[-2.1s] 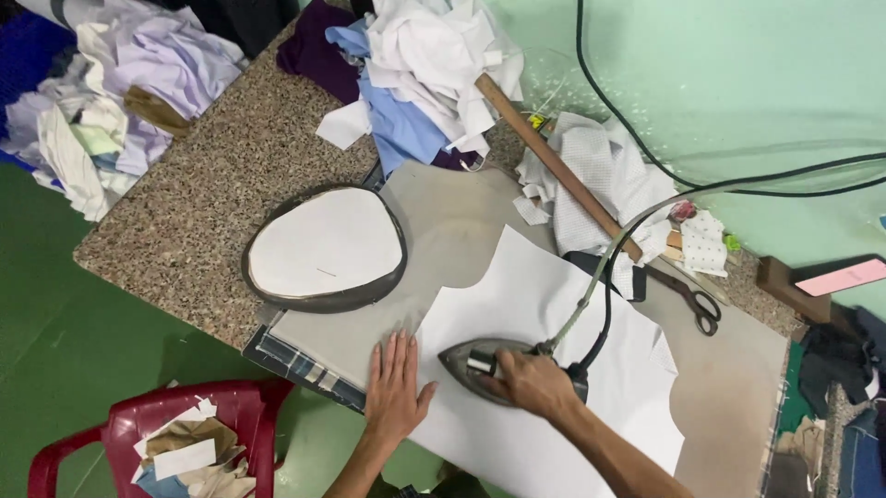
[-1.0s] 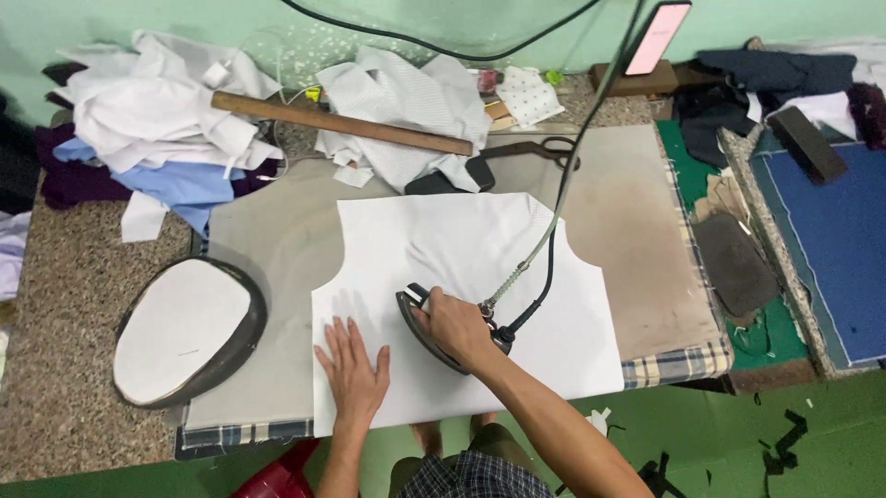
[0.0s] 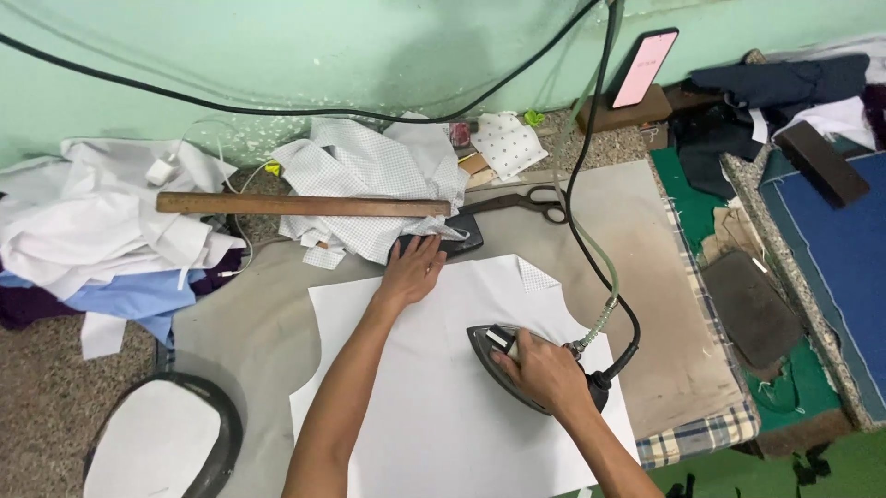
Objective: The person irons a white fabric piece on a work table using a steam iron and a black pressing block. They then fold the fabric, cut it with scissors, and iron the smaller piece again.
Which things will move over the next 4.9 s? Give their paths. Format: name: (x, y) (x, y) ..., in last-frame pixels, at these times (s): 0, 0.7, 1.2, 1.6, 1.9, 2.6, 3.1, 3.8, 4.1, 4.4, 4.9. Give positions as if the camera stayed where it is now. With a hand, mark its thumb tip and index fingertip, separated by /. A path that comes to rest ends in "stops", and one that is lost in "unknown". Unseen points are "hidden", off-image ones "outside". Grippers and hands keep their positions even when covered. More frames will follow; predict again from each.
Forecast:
steam iron: (523, 368) (525, 352) (524, 355) (450, 386) (376, 345) (396, 327) (546, 290) (518, 331) (421, 405) (321, 447) (345, 409)
black pressing block: (443, 238) (433, 230) (391, 323) (419, 472) (372, 439) (356, 383) (389, 307) (382, 372) (325, 485) outside (333, 490)
left hand: (447, 253)/(439, 239) (432, 252)/(429, 224) (404, 356)/(374, 327) outside/(404, 476) (387, 463)/(358, 441) (375, 400)/(352, 378) (404, 326)/(390, 301) (399, 392)/(380, 369) outside/(318, 484) outside outside/(326, 488)
right hand: (499, 358)/(522, 353) (506, 344)/(526, 334) (500, 351)/(520, 334) (424, 408)/(431, 373) (351, 365)/(361, 328) (366, 304)/(390, 300) (535, 258)/(557, 262) (500, 299)/(524, 299) (388, 386)/(420, 378) (276, 445)/(314, 416) (308, 387)/(343, 377)

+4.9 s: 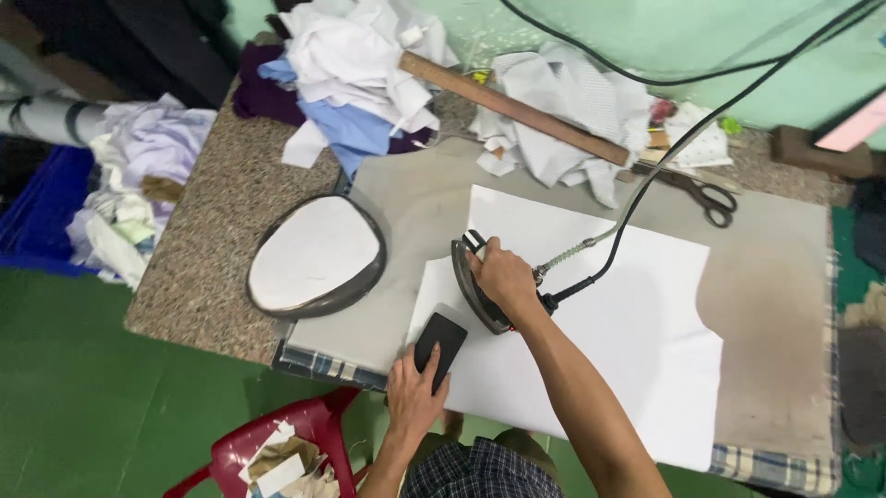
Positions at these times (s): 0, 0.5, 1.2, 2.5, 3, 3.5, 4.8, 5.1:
steam iron: (486, 285) (628, 376) (683, 363) (682, 287) (809, 407) (817, 426) outside outside
black pressing block: (436, 350) (536, 299) (544, 293) (597, 338) (704, 354) (777, 250) (793, 248) (793, 248)
white fabric shirt panel: (570, 325) (570, 325) (570, 325) (570, 325) (570, 325) (570, 325) (555, 346) (532, 324)
left hand: (448, 374)/(438, 343) (544, 323)/(539, 292) (556, 317)/(548, 286) (605, 361)/(603, 329) (710, 381)/(711, 342) (761, 274)/(792, 251) (617, 251)/(605, 244) (482, 120)/(476, 119)
right hand: (469, 252)/(492, 260) (629, 344)/(643, 361) (692, 336)/(708, 345) (682, 252)/(697, 265) (819, 378)/(832, 398) (828, 407)/(844, 422) (648, 401)/(686, 369) (681, 353)/(677, 347)

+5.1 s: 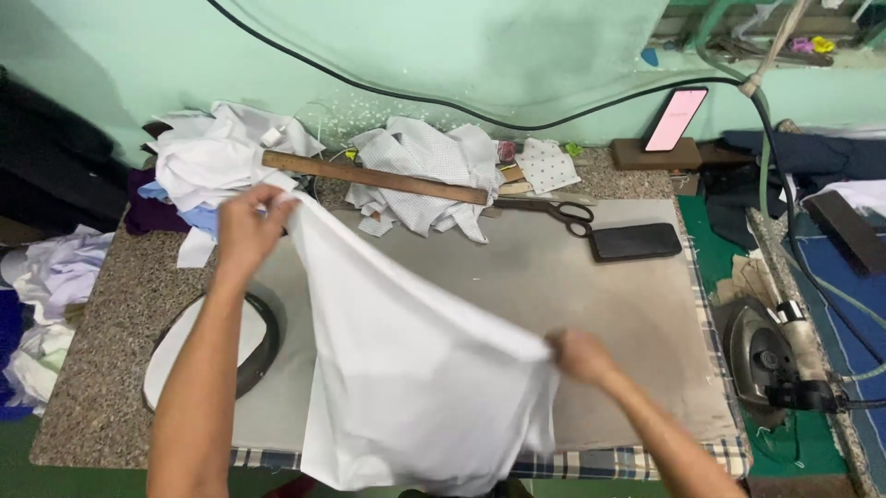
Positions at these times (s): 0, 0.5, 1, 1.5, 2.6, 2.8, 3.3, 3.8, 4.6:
white fabric shirt panel: (415, 367) (487, 260) (410, 331) (408, 361) (407, 353) (380, 384) (243, 254) (350, 325) (405, 384)
left hand: (293, 201)/(287, 202) (231, 287)/(230, 283) (234, 418)/(234, 407) (313, 382)/(309, 351) (469, 297)/(447, 262) (445, 328)/(457, 310) (71, 387)/(78, 367) (332, 470)/(340, 452) (454, 400)/(414, 376)
right hand: (558, 362)/(555, 357) (614, 334)/(594, 327) (554, 452)/(534, 444) (514, 461)/(510, 427) (503, 268)/(506, 267) (525, 340)/(529, 336) (441, 128)/(442, 130) (529, 320)/(520, 325) (580, 233)/(565, 215)

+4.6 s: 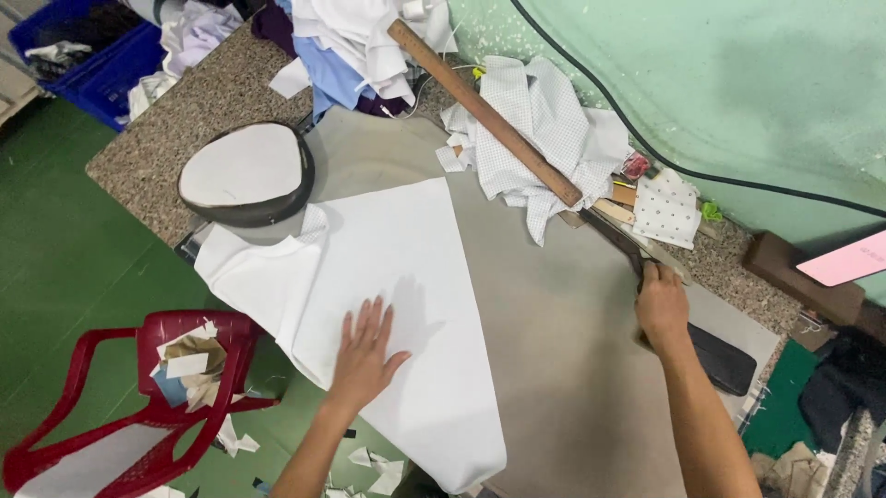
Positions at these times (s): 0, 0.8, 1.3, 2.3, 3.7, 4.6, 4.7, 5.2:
large tailor's scissors: (634, 255) (631, 315) (563, 477) (509, 450) (505, 436) (502, 415) (499, 417) (497, 406)
left hand: (408, 356)/(389, 311) (473, 351)/(456, 315) outside (490, 426)/(490, 404) stops
right hand: (647, 297)/(647, 269) (611, 356)/(638, 341) outside (512, 495)/(507, 496) (500, 481)/(505, 484) (498, 461)/(503, 471) (497, 461)/(501, 469) (498, 448)/(498, 435)

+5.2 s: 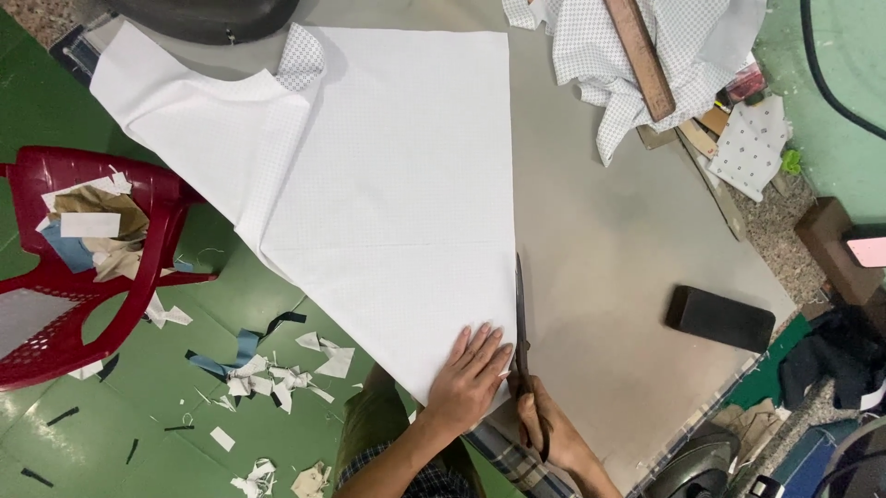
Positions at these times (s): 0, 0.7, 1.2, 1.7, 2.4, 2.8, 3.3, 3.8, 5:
large tailor's scissors: (522, 349) (520, 331) (519, 314) (519, 313) (516, 288) (517, 271) (514, 259) (515, 251) (512, 205)
right hand: (520, 396)/(508, 373) (514, 376)/(503, 383) (514, 359)/(502, 360) (520, 359)/(507, 370) (512, 334)/(504, 349) (510, 313)/(507, 331) (513, 300)/(511, 323) (515, 290)/(511, 315) (513, 241)/(512, 272)

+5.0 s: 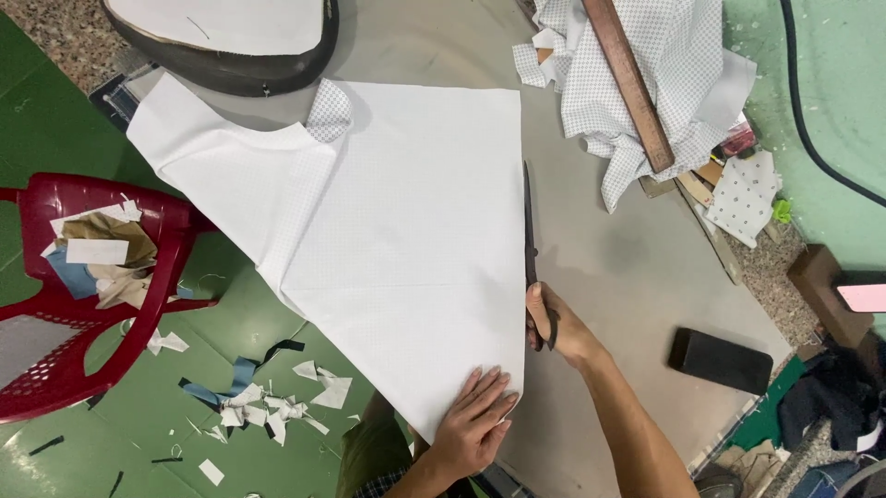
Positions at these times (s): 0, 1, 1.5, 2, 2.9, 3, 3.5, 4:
white fabric shirt panel: (395, 241) (395, 241) (395, 241) (395, 241) (388, 245) (385, 236) (344, 241) (190, 333)
large tailor's scissors: (530, 255) (537, 388) (531, 369) (580, 343) (604, 284) (604, 284) (604, 284) hidden
left hand: (508, 419)/(516, 393) (518, 413)/(521, 390) (514, 414)/(519, 387) (528, 427)/(519, 387) (207, 245)/(208, 227) (223, 230)/(202, 197) (112, 308)/(134, 295) outside
right hand: (528, 286)/(524, 313) (535, 428)/(523, 440) (521, 408)/(518, 421) (557, 380)/(562, 379) (496, 302)/(495, 287) (491, 297)/(493, 276) (457, 301)/(467, 263) (363, 265)/(369, 263)

